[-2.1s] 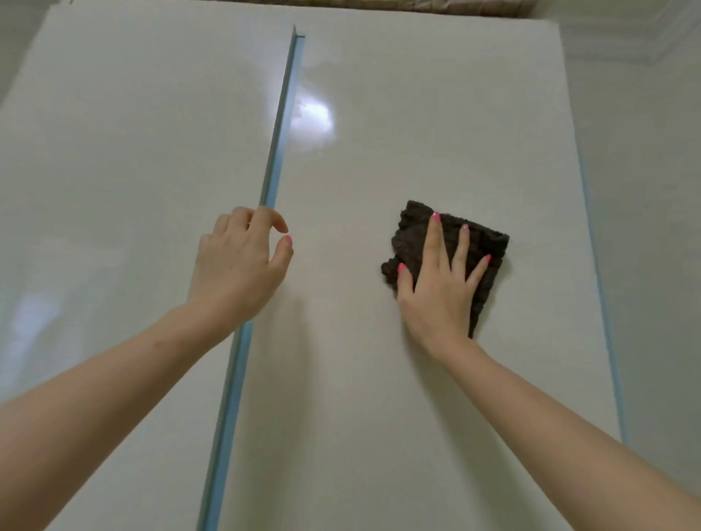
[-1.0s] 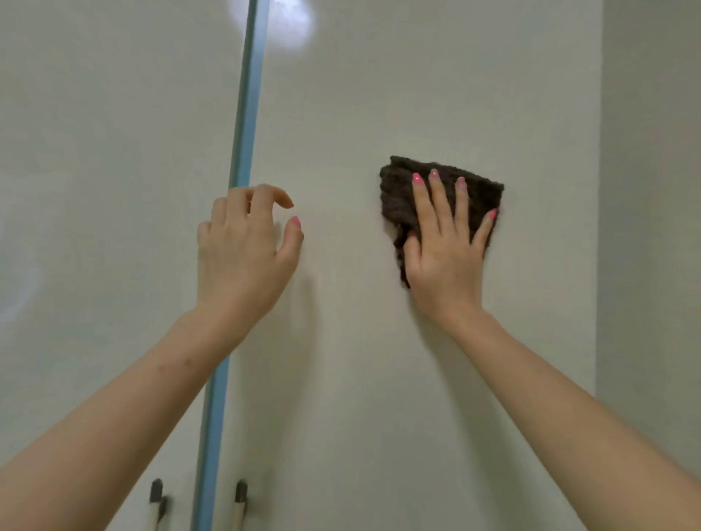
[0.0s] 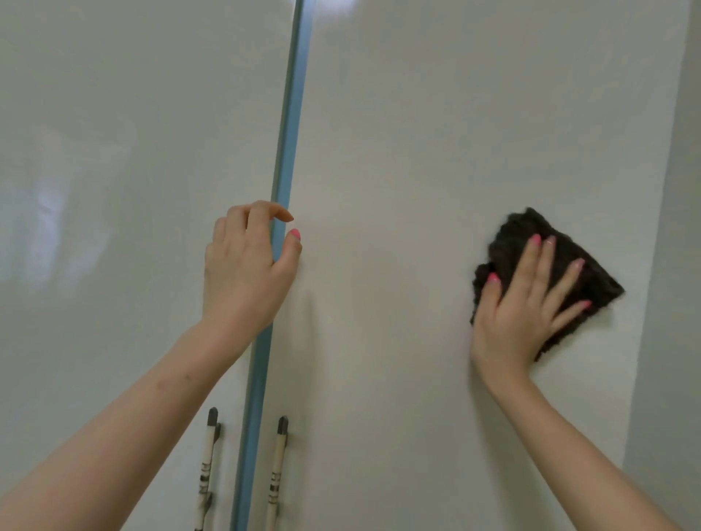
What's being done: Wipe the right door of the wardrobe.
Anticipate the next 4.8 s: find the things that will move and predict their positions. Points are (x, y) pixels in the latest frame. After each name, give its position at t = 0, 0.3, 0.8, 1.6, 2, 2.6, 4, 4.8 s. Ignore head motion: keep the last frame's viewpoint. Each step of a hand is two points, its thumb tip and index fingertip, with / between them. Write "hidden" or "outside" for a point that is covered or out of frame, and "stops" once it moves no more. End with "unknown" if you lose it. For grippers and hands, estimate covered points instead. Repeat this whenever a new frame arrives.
dark brown rag: (542, 280) (409, 227) (327, 249) (608, 340) (430, 397) (362, 420) (534, 428) (550, 485)
left hand: (290, 229)/(285, 214) (276, 233)/(272, 218) (281, 237)/(277, 222) (330, 296)/(327, 279) (286, 322)/(284, 304) (296, 347)/(292, 333) (404, 390)/(397, 370) (394, 464)/(389, 444)
right hand: (491, 276)/(533, 242) (363, 234)/(383, 186) (289, 268)/(285, 227) (566, 345)/(618, 315) (381, 416)/(389, 365) (340, 443)/(317, 412) (530, 453)/(499, 422) (546, 509)/(510, 475)

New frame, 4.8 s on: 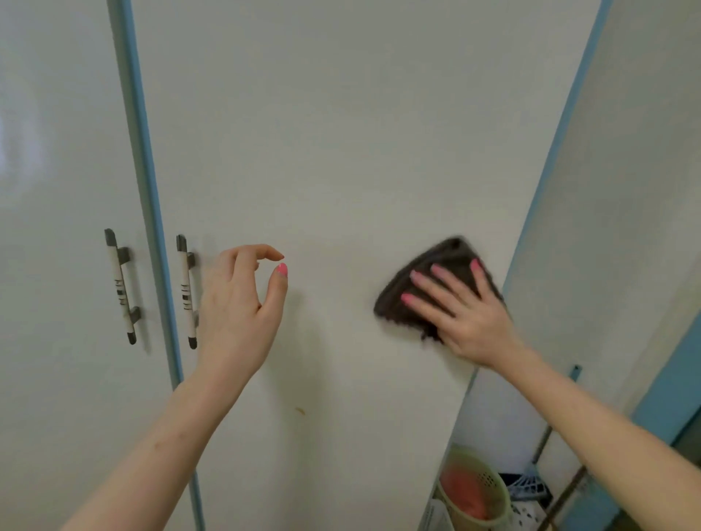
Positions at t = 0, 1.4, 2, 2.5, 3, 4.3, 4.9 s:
dark brown rag: (440, 290) (307, 368) (244, 390) (270, 442) (365, 399) (328, 450) (244, 490)
left hand: (279, 265)/(280, 252) (200, 353)/(207, 347) (161, 367)/(167, 364) (162, 389)/(170, 385) (233, 401)/(242, 403) (229, 485)/(238, 495) (193, 507)/outside
right hand: (436, 309)/(406, 284) (302, 375)/(269, 372) (236, 397)/(210, 391) (285, 449)/(253, 445) (365, 408)/(332, 395) (316, 463)/(296, 450) (236, 504)/(211, 492)

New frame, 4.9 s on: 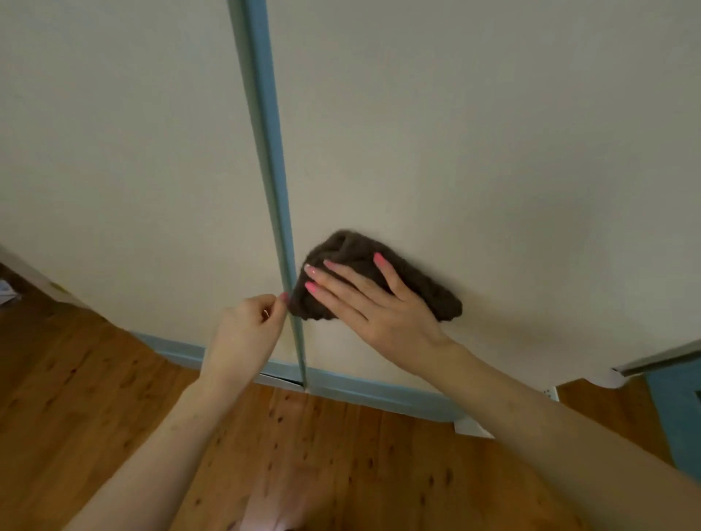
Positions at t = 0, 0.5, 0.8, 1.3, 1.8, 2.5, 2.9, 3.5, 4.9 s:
dark brown rag: (367, 281) (361, 345) (451, 338) (562, 354) (489, 394) (409, 385) (351, 356) (455, 388) hidden
left hand: (287, 291)/(278, 330) (277, 334)/(266, 367) (313, 331)/(295, 365) (358, 337)/(343, 366) (339, 358)/(330, 370) (328, 361)/(323, 378) (318, 363)/(314, 378) (345, 353)/(338, 372) unknown
right hand: (354, 297)/(315, 275) (364, 353)/(323, 346) (448, 344)/(412, 333) (562, 361)/(516, 346) (497, 403)/(460, 401) (427, 384)/(394, 391) (359, 370)/(327, 353) (479, 400)/(462, 390) unknown

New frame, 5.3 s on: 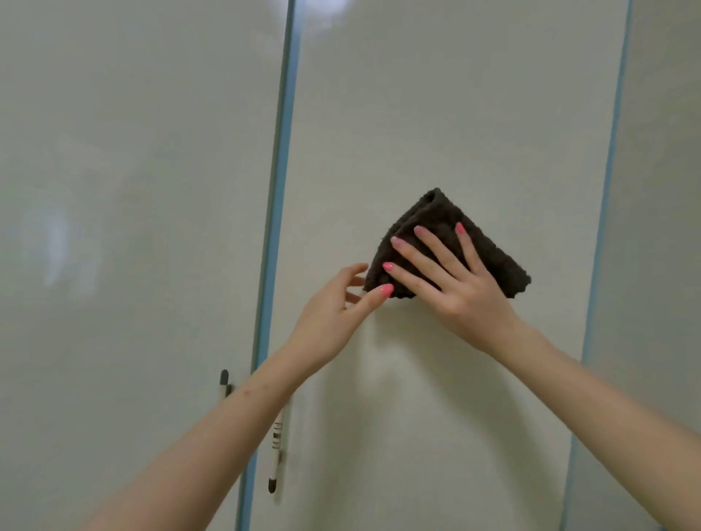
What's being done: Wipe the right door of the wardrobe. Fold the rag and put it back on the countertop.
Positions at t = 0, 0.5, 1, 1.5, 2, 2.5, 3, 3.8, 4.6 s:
dark brown rag: (440, 252) (253, 284) (86, 365) outside outside outside outside (1, 493) outside
left hand: (389, 284)/(374, 262) (223, 275)/(236, 265) (87, 293)/(94, 292) outside outside outside outside outside/(26, 493) outside/(8, 491)
right hand: (429, 266)/(395, 250) (259, 312)/(246, 264) (127, 339)/(166, 328) outside outside outside outside outside/(38, 495) outside

